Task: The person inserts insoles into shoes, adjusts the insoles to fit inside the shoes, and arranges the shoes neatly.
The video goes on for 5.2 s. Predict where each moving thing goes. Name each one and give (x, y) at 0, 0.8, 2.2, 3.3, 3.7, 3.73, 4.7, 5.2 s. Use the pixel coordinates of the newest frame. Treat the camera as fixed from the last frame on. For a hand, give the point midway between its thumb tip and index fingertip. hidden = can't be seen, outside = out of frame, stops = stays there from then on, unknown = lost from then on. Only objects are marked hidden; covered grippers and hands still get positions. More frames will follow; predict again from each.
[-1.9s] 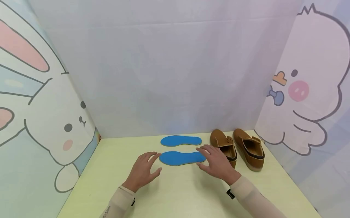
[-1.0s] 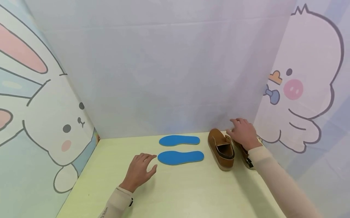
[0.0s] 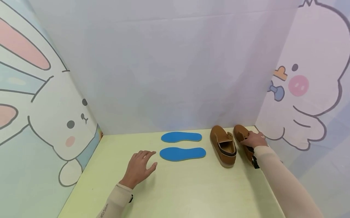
brown leather shoe: (245, 144) (244, 128) (184, 150) (180, 171) (180, 166) stops
left hand: (155, 160) (146, 159) (147, 159) (149, 160) (150, 160) (150, 161) (185, 156) (175, 158)
right hand: (249, 140) (249, 125) (188, 152) (183, 173) (184, 167) (184, 167) (187, 164) (185, 164)

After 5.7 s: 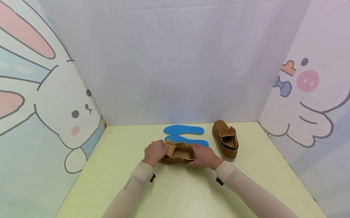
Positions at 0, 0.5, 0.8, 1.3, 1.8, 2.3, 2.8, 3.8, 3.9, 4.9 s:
left hand: (163, 150) (159, 153) (162, 151) (178, 153) (177, 157) (177, 158) stops
right hand: (188, 156) (188, 156) (188, 156) (185, 153) (183, 148) (185, 146) (185, 148) (189, 129) (190, 130) (192, 134)

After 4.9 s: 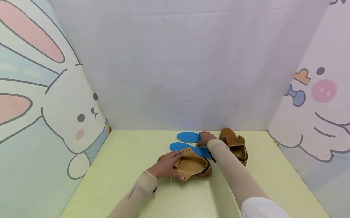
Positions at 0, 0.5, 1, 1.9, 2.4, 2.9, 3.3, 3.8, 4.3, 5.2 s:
blue insole: (195, 137) (194, 138) (193, 132) (199, 135) (203, 151) (201, 160) (196, 161) (192, 162) (189, 163) (183, 164)
right hand: (198, 141) (198, 141) (196, 137) (208, 137) (215, 148) (210, 158) (205, 161) (200, 163) (197, 166) (185, 165)

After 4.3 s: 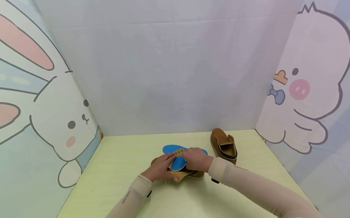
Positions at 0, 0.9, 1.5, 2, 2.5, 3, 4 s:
blue insole: (181, 162) (175, 164) (174, 166) (174, 166) (175, 166) (175, 165) (179, 166)
right hand: (189, 166) (177, 166) (174, 165) (173, 165) (175, 165) (177, 166) (186, 173)

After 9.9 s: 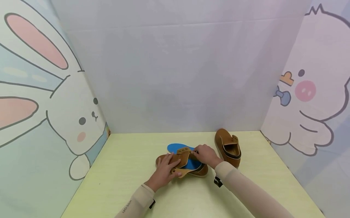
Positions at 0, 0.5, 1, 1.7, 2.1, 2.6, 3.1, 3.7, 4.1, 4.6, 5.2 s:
brown leather shoe: (183, 165) (182, 165) (181, 165) (181, 166) (181, 164) (181, 165) (180, 165) (182, 165) (185, 160) (194, 145) (221, 123)
blue insole: (190, 164) (190, 164) (190, 164) (190, 164) (190, 164) (190, 164) (190, 164) (186, 164) (190, 161) (200, 146) hidden
left hand: (181, 169) (178, 168) (180, 162) (181, 163) (181, 163) (178, 163) (162, 164) (156, 164) (157, 163) (157, 165) (158, 166)
right hand: (192, 156) (189, 158) (184, 163) (184, 162) (187, 159) (187, 163) (188, 164) (188, 166) (193, 162) (204, 146) (233, 127)

